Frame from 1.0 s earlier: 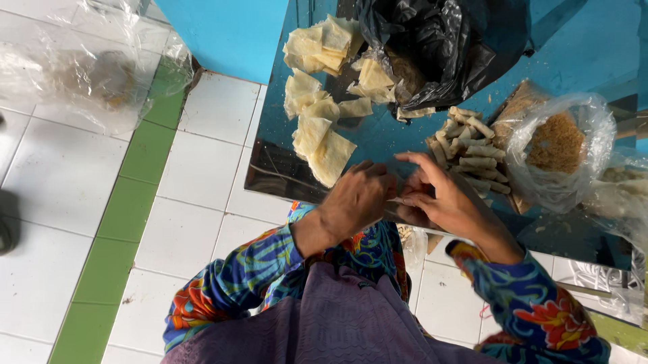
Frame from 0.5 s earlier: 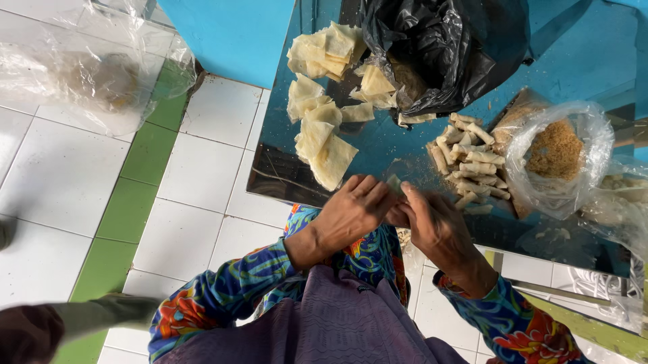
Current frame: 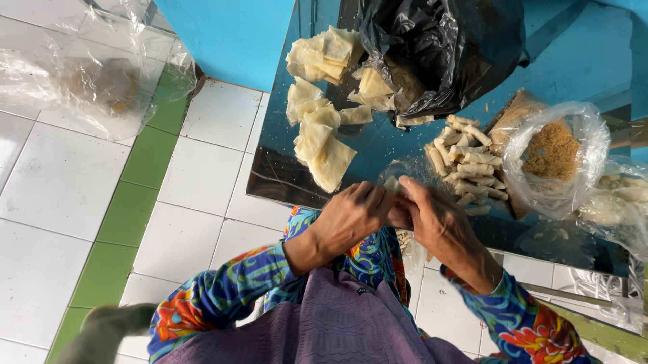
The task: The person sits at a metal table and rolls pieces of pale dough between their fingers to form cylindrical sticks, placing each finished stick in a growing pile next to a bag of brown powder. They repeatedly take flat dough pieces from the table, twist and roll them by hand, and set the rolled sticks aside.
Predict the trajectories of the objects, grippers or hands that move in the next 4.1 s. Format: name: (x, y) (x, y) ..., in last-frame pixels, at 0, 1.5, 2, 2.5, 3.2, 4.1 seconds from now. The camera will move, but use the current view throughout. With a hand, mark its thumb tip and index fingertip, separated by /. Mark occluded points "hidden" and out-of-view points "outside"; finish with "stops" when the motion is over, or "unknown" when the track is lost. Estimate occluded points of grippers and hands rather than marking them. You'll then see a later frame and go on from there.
thin pale dough wrapper: hidden (307, 128) (388, 183) (407, 199) (407, 188) (402, 205)
left hand: (376, 210)/(384, 194) (311, 129)/(313, 125) (375, 169)/(380, 171) (396, 196)/(404, 176) (412, 197)/(419, 194) (390, 203)/(415, 155)
right hand: (407, 201)/(405, 178) (484, 161)/(502, 120) (410, 179)/(432, 138) (417, 178)/(427, 140) (429, 179)/(441, 143) (421, 201)/(436, 150)

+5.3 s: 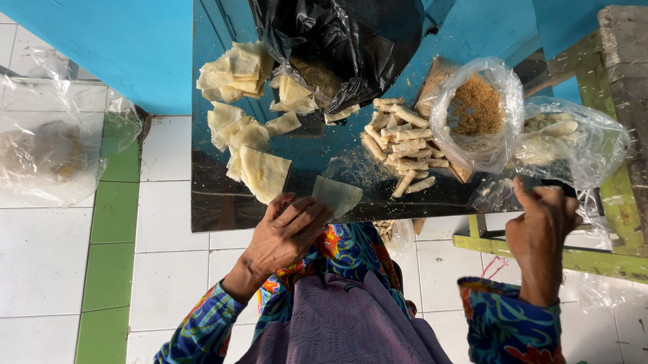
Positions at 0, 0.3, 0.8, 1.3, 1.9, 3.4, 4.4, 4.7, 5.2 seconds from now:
left hand: (320, 230)/(332, 208) (311, 232)/(327, 212) (311, 228)/(319, 210) (313, 231)/(317, 213) (312, 228)/(316, 214) (313, 235)/(319, 216) (330, 227)/(329, 203) (325, 227)/(330, 206) (327, 217)/(327, 198)
right hand: (523, 220)/(511, 189) (534, 204)/(503, 189) (358, 186)/(322, 176) (366, 203)/(343, 186) (479, 110)/(460, 78) (358, 211)/(347, 197) (357, 207)/(349, 186) (353, 214)/(345, 171) (342, 197)/(328, 160)

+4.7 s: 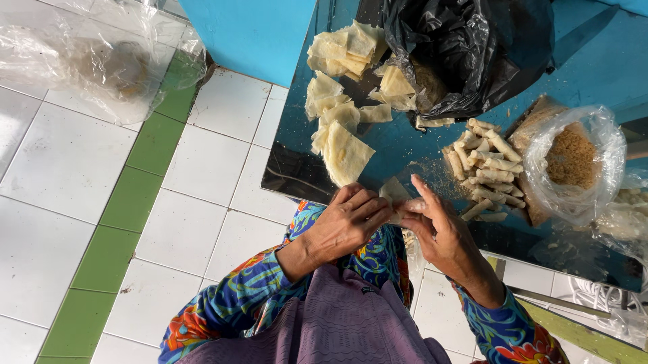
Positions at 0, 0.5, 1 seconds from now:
left hand: (376, 226)/(389, 208) (381, 218)/(389, 199) (387, 208)/(390, 180)
right hand: (406, 222)/(415, 179) (399, 203)/(402, 164) (401, 204)/(404, 158)

